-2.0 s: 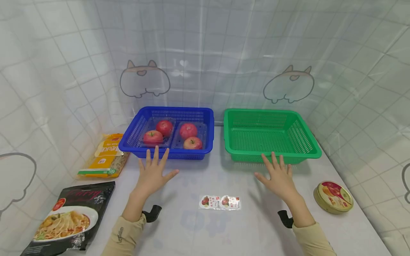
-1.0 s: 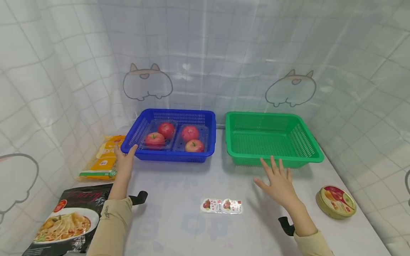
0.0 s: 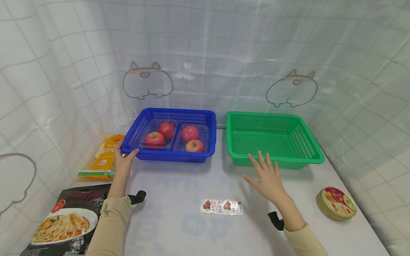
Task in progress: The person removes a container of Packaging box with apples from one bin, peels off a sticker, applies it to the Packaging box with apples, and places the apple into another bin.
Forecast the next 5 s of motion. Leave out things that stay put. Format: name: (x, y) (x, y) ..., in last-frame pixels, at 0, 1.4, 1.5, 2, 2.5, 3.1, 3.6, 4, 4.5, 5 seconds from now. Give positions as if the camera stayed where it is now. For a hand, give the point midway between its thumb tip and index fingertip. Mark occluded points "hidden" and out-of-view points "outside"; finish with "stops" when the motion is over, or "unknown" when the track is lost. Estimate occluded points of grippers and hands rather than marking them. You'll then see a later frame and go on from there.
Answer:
right hand: (241, 166) (191, 134) (190, 132) (192, 131) (193, 130) (192, 136) (190, 136) (190, 135) (192, 134) (193, 129)

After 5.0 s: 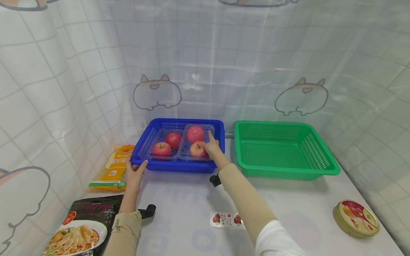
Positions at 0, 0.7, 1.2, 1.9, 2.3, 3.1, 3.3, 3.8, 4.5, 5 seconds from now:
clear plastic box of two apples: (197, 142) (196, 138) (199, 136) (199, 132) (199, 132) (198, 131) (200, 133) (204, 136) (211, 141) (217, 144)
left hand: (130, 157) (136, 149) (169, 137) (177, 137) (178, 136) (175, 134) (174, 134) (176, 134) (181, 134) (186, 135)
right hand: (201, 138) (202, 134) (205, 131) (206, 128) (206, 129) (218, 123) (223, 121) (225, 119) (227, 128) (234, 133)

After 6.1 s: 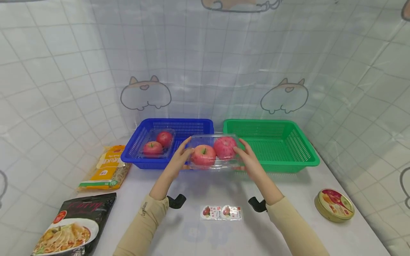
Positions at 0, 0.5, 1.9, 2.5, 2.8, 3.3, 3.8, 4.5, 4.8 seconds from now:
clear plastic box of two apples: (214, 151) (216, 158) (221, 182) (219, 184) stops
left hand: (186, 143) (189, 149) (193, 173) (192, 176) (192, 176) (192, 176) (192, 176) (191, 176) (185, 176)
right hand: (232, 143) (235, 151) (240, 175) (237, 179) (236, 178) (234, 178) (234, 179) (236, 181) (238, 191)

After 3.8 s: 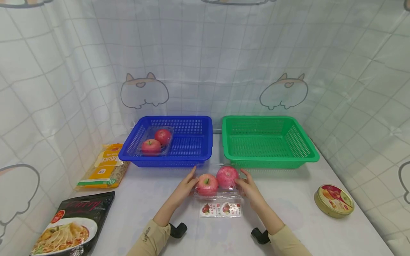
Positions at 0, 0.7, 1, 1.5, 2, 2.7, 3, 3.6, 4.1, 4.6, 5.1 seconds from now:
white fruit label sticker: (231, 209) (231, 209) (231, 209) (231, 209) (230, 209) (226, 225) (223, 223) (222, 218) (225, 211) (227, 190) (221, 179)
sticker backing strip with label: (218, 210) (218, 210) (218, 210) (218, 210) (218, 210) (216, 232) (214, 232) (213, 223) stops
left hand: (191, 174) (190, 174) (184, 174) (174, 178) (180, 182) (210, 210) (216, 227) (209, 224) (207, 224) (206, 221) (207, 181)
right hand: (233, 177) (235, 178) (238, 189) (235, 210) (234, 213) (229, 222) (225, 219) (222, 218) (224, 211) (225, 191) (219, 182)

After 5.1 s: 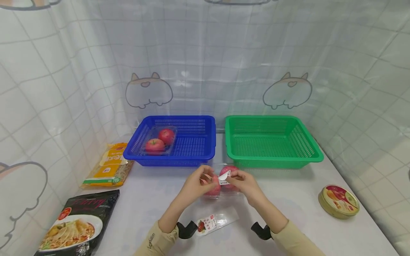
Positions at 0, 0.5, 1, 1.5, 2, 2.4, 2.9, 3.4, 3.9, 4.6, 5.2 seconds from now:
left hand: (210, 180) (211, 169) (211, 168) (215, 179) (215, 179) (215, 180) (215, 177) (215, 176) (214, 176) (212, 176) (196, 173)
right hand: (222, 181) (222, 174) (219, 177) (221, 177) (220, 178) (220, 178) (221, 178) (221, 179) (222, 179) (222, 178) (236, 172)

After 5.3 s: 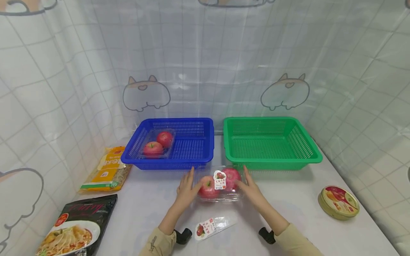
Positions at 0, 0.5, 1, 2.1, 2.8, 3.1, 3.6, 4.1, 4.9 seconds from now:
clear plastic box of two apples: (220, 183) (220, 184) (223, 184) (236, 178) (241, 180) (244, 181) (249, 182) (250, 173) (249, 151)
white fruit label sticker: (220, 180) (220, 180) (223, 181) (238, 172) (244, 174) (247, 174) (253, 175) (252, 163) (251, 144)
left hand: (192, 175) (195, 177) (198, 178) (204, 168) (212, 171) (218, 174) (223, 173) (224, 167) (226, 153)
right hand: (235, 174) (233, 176) (236, 176) (249, 164) (249, 162) (250, 160) (253, 159) (267, 147) (261, 154)

